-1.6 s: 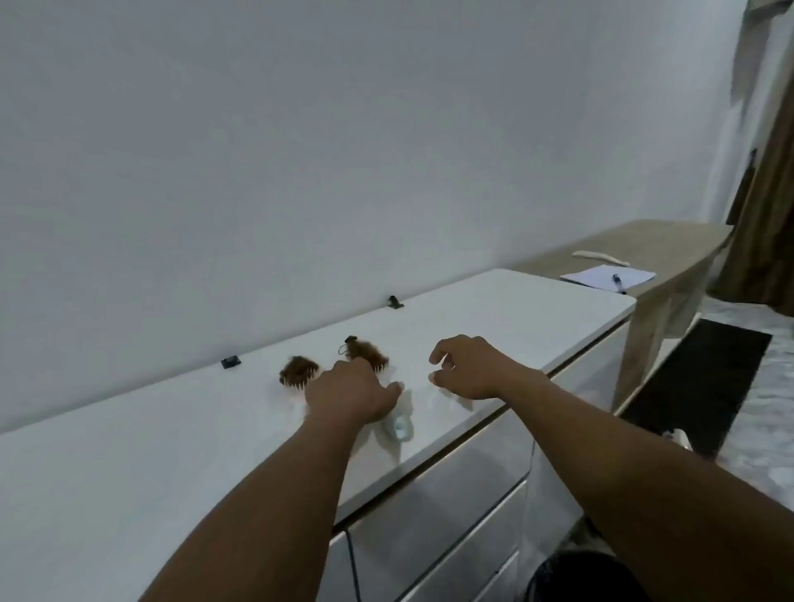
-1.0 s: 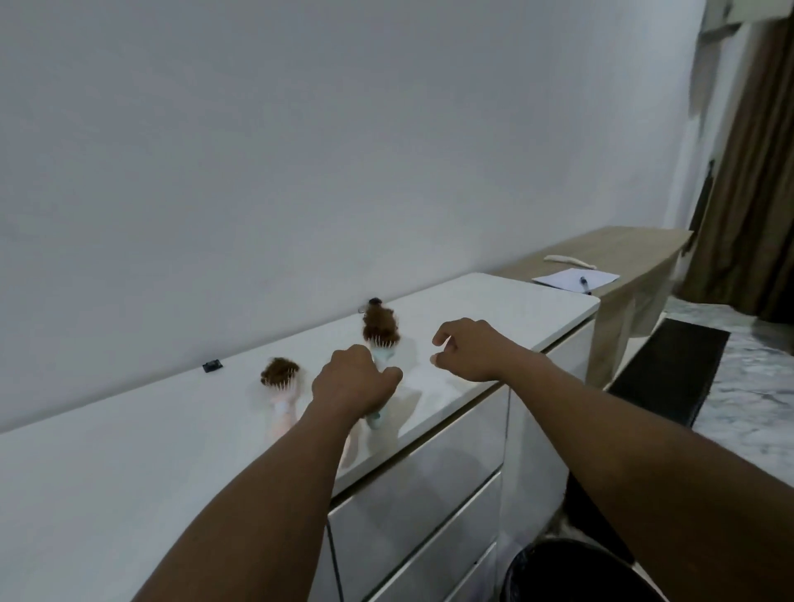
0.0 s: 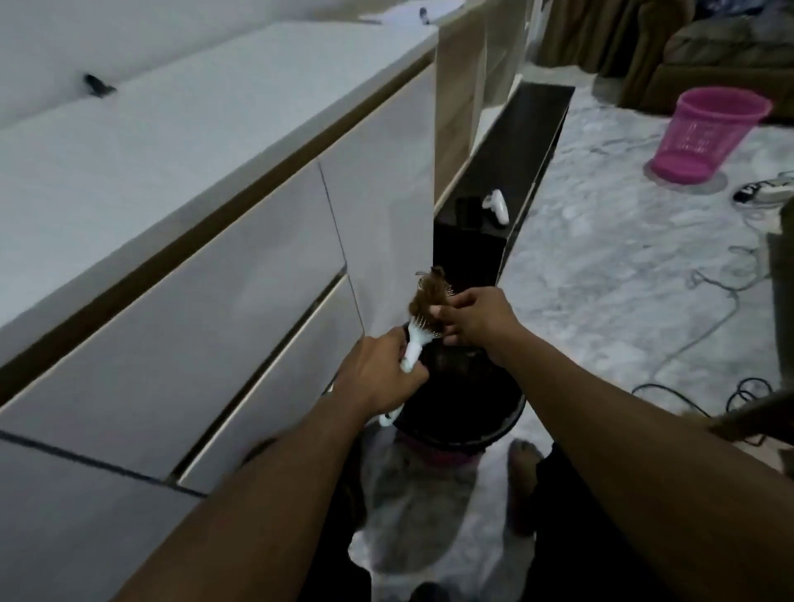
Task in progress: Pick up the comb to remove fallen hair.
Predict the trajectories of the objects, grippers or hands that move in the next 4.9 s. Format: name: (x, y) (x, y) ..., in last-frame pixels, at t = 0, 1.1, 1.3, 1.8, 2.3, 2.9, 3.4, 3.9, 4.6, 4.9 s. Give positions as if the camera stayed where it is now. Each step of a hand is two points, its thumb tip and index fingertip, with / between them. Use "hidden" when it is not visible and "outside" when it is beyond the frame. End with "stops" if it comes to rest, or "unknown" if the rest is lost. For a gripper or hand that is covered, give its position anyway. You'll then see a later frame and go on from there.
mint green hairbrush: (413, 350) (428, 375) (428, 371) (433, 371) (431, 370) (429, 361) (431, 367) (426, 362) (432, 369) (434, 369)
clump of brown hair: (429, 298) (441, 345) (446, 342) (452, 343) (451, 344) (455, 348) (455, 346) (460, 346) (420, 344) hidden
left hand: (420, 365)/(403, 361) (435, 381)/(428, 382) (435, 375)/(429, 375) (437, 382)/(431, 376) (436, 379)/(430, 374) (435, 371)/(430, 369) (437, 375)/(433, 374) (432, 371)/(427, 371) (438, 376)/(432, 382) (442, 376)/(436, 382)
right hand: (434, 316)/(449, 315) (442, 343)/(447, 348) (457, 345)/(456, 347) (452, 334)/(457, 337) (449, 329)/(461, 327) (459, 339)/(460, 337) (437, 347)/(443, 348) (456, 342)/(453, 344) (445, 337)/(455, 341) (449, 338)/(459, 342)

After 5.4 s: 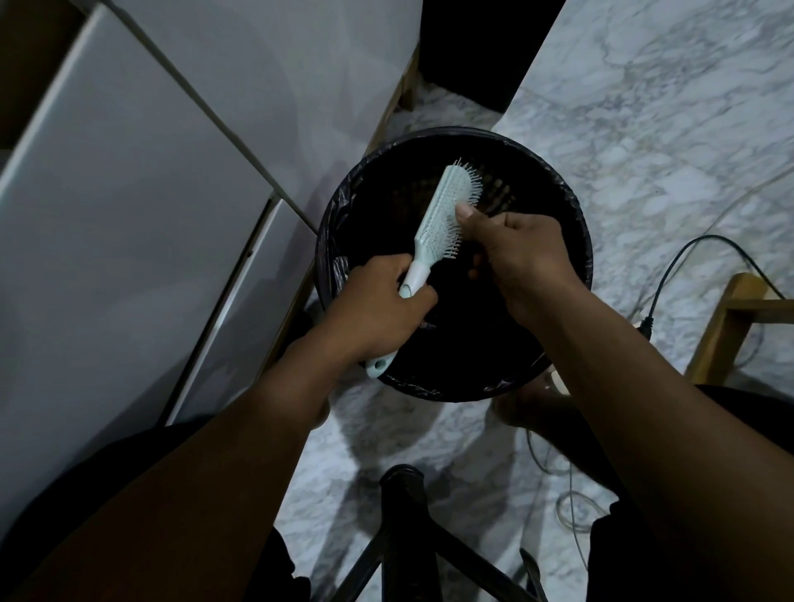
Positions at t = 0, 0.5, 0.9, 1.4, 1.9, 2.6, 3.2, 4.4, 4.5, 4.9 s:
mint green hairbrush: (419, 268) (414, 272) (440, 290) (409, 274) (421, 274) (422, 269) (424, 276) (418, 263) (414, 260) (424, 273)
left hand: (433, 285)/(416, 298) (426, 289)/(415, 297) (451, 310)/(441, 320) (421, 288)/(412, 301) (433, 293)/(422, 302) (435, 289)/(426, 298) (437, 295)/(428, 302) (430, 282)/(423, 290) (427, 280)/(421, 288) (436, 290)/(427, 299)
right hand: (457, 205)/(474, 244) (460, 196)/(477, 204) (484, 188)/(494, 194) (442, 209)/(461, 193) (467, 200)/(467, 223) (469, 196)/(467, 251) (450, 205)/(457, 220) (465, 196)/(453, 252) (485, 192)/(460, 239) (443, 198)/(462, 213)

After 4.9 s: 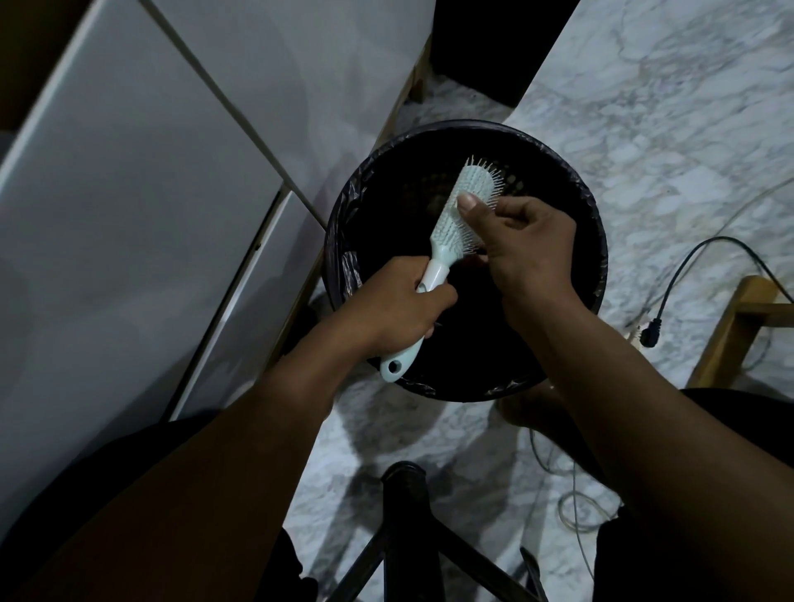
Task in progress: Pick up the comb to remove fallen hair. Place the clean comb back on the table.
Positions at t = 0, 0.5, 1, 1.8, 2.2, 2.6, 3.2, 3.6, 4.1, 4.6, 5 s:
mint green hairbrush: (437, 271) (441, 269) (448, 283) (394, 303) (378, 317) hidden hidden hidden hidden hidden hidden
left hand: (448, 289)/(439, 298) (450, 291)/(438, 300) (456, 307)/(443, 316) (414, 318)/(399, 318) (419, 300)/(362, 343) unknown
right hand: (458, 194)/(477, 209) (512, 190)/(492, 225) (499, 180)/(503, 193) (489, 242)/(492, 249) (541, 233)/(551, 201) unknown

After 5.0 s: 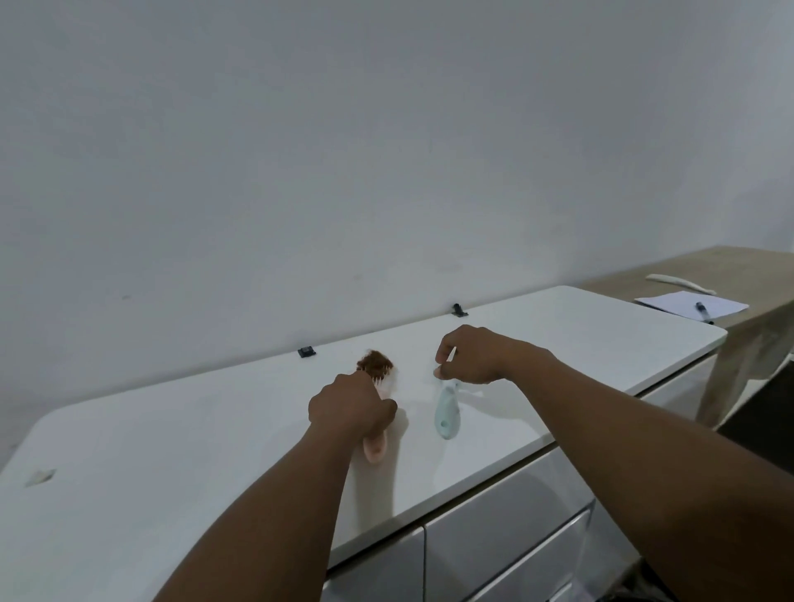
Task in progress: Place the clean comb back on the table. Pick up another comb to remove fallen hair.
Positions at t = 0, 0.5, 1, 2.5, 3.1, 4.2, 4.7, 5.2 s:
pink hairbrush: (375, 410) (411, 367) (597, 386) outside outside outside outside outside
clump of brown hair: (375, 364) (412, 321) (602, 328) outside outside outside outside outside
left hand: (384, 402)/(364, 397) (419, 366)/(398, 371) (618, 390)/(580, 387) outside outside outside outside outside
right hand: (435, 371)/(443, 365) (468, 342)/(471, 334) (690, 354)/(694, 346) outside outside outside outside outside

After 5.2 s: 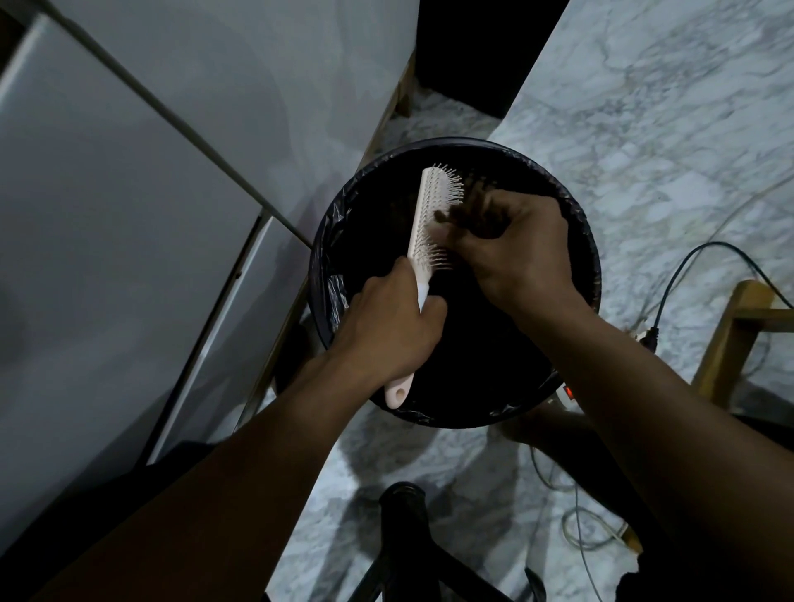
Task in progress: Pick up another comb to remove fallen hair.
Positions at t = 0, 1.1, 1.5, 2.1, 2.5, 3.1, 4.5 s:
pink hairbrush: (421, 285) (433, 285) (429, 281) (446, 293) (425, 288) (431, 278) (422, 270)
left hand: (437, 290)/(420, 293) (453, 290)/(432, 304) (448, 286)/(431, 301) (464, 303)/(442, 318) (442, 295)/(427, 307) (448, 285)/(432, 298) (438, 276)/(435, 289)
right hand: (432, 223)/(450, 228) (453, 192)/(461, 207) (511, 174)/(496, 197) (490, 166)/(499, 186) (484, 164)/(480, 180) (452, 191)/(477, 186) (461, 198)/(464, 231)

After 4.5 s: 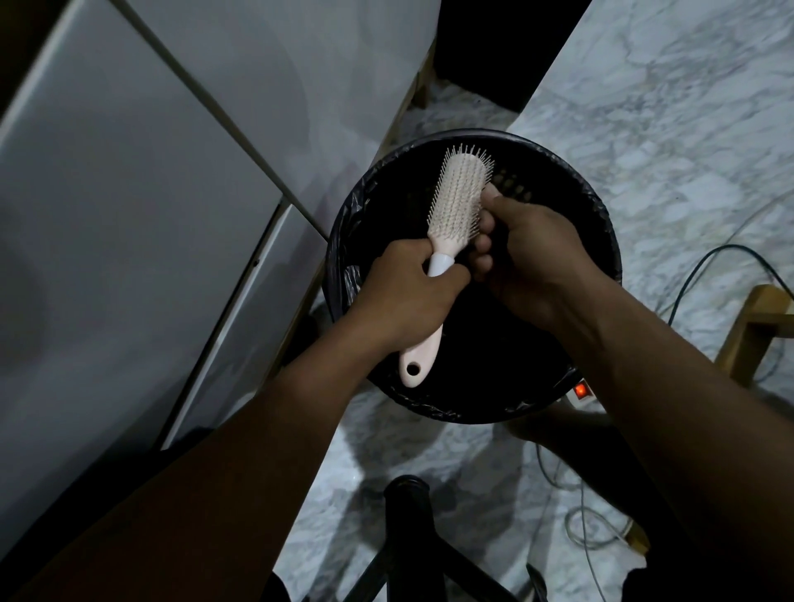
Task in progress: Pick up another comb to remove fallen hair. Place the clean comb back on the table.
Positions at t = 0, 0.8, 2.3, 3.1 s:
pink hairbrush: (442, 263) (406, 302) hidden hidden
left hand: (458, 269)/(455, 282) (429, 303)/(398, 321) unknown
right hand: (484, 190)/(488, 224) (460, 270)/(479, 219) unknown

